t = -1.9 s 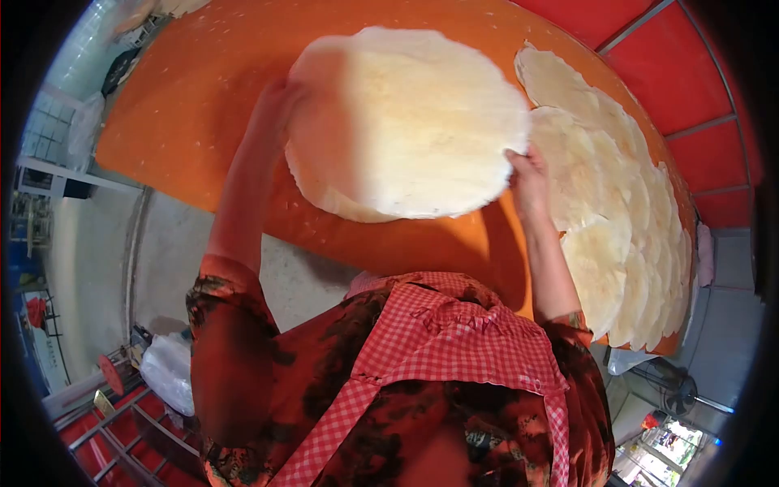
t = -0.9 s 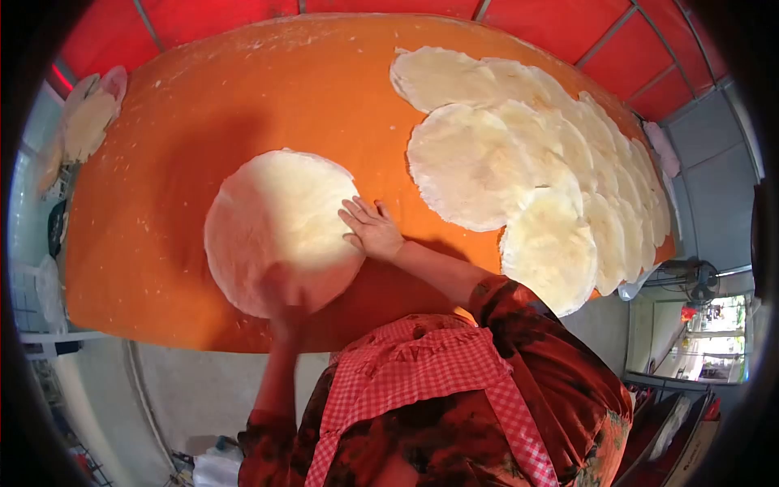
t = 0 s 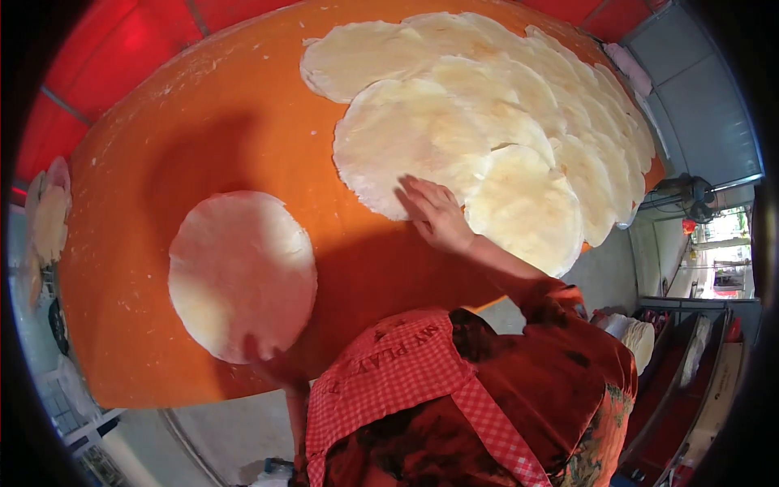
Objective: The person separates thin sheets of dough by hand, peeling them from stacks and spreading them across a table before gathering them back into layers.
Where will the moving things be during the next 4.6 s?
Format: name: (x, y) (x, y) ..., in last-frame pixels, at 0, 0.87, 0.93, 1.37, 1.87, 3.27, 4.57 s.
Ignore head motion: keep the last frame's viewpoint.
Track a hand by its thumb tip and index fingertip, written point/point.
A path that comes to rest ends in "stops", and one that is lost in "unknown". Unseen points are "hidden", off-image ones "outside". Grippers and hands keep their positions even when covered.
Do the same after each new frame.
thin round dough sheet: (408, 146) outside outside (377, 56) (461, 54) (531, 225) (459, 217)
left hand: (271, 341)/(250, 333) (355, 251)/(353, 244) (355, 251)/(353, 244) (354, 250)/(353, 242) (365, 253)/(364, 247) (473, 245)/(465, 238) (394, 262)/(420, 251)
right hand: (418, 220)/(412, 197) outside (423, 9)/(411, 3) (394, 99)/(386, 78) (559, 52)/(554, 46) (545, 271)/(542, 258) (484, 229)/(478, 223)

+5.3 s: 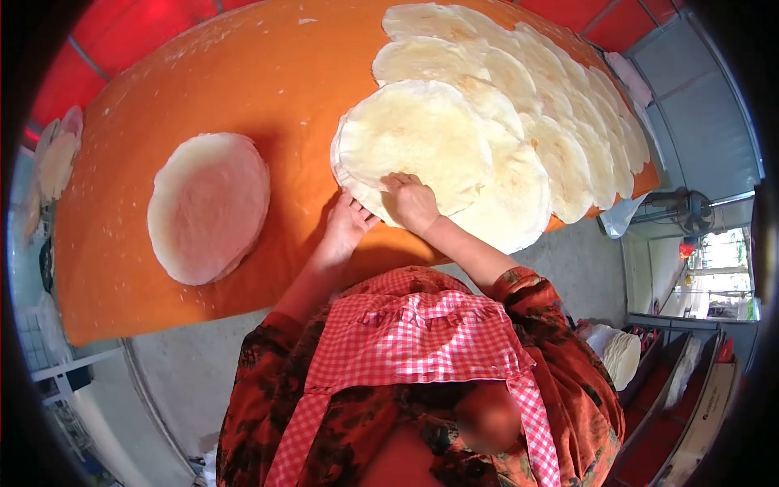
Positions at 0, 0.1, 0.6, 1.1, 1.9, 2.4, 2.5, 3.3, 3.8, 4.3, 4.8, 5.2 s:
thin round dough sheet: (414, 149) (413, 150) (409, 148) (418, 122) (398, 150) (393, 131) (383, 124) (366, 167) (370, 169) (366, 168) (362, 167) (359, 163)
left hand: (345, 188)/(363, 184) (346, 188)/(363, 182) (368, 192)/(368, 184) (365, 193)/(365, 188) (359, 194)/(366, 192) (343, 189)/(357, 184) (329, 188)/(343, 182) (334, 204)/(338, 199) (353, 221)/(357, 218) (330, 209)/(329, 202) (305, 201)/(310, 197) (309, 203)/(309, 202)
right hand: (391, 194)/(388, 182) (387, 194)/(384, 182) (373, 204)/(378, 183) (452, 101)/(454, 102) (383, 205)/(386, 193) (387, 165)/(378, 154) (389, 111)/(381, 106) (428, 162)/(427, 156) (428, 168)/(426, 161) (435, 143)/(439, 133) (402, 107)/(405, 104) (401, 109)/(399, 100)

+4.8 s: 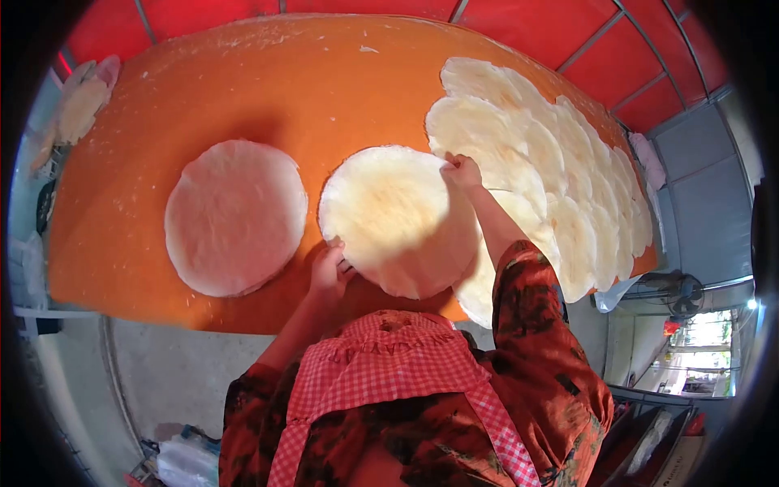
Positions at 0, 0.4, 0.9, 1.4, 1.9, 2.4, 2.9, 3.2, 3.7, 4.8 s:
thin round dough sheet: (399, 220) (399, 219) (400, 220) (401, 218) (385, 216) (395, 198) (222, 207) (225, 218) (229, 219) (232, 215)
left hand: (342, 244)/(346, 240) (344, 246)/(343, 244) (342, 246)/(342, 242) (348, 248)/(347, 245) (346, 236)/(349, 228) (310, 178)/(313, 167) (163, 249)/(167, 242) (181, 265)/(182, 259) (181, 265)/(179, 259) (269, 302)/(254, 273)
right hand: (446, 168)/(449, 165) (446, 171)/(446, 162) (437, 161)/(436, 156) (445, 153)/(446, 148) (451, 273)/(430, 278) (472, 182)/(462, 175) (285, 218)/(281, 213) (278, 221)/(273, 220) (291, 222)/(290, 223) (231, 180)/(240, 155)

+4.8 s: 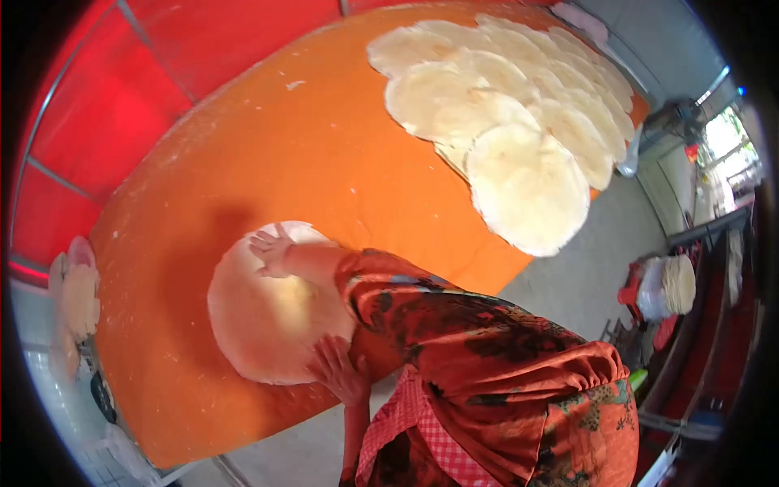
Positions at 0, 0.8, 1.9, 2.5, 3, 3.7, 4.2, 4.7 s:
thin round dough sheet: (527, 189) (508, 188) (485, 74) (443, 102) (444, 96) (492, 144) (468, 166) (469, 177)
left hand: (363, 354)/(334, 339) (465, 260)/(455, 251) (483, 246)/(477, 239) (408, 142)/(410, 145) (418, 101)/(421, 107) (475, 175)/(474, 174) (439, 184)/(438, 185) (463, 235)/(447, 236)
right hand: (259, 273)/(251, 247) (583, 192)/(592, 187) (544, 50)/(536, 45) (484, 151)/(481, 125) (470, 132)/(467, 110) (532, 184)/(523, 169) (517, 211)/(506, 191) (521, 222)/(510, 201)

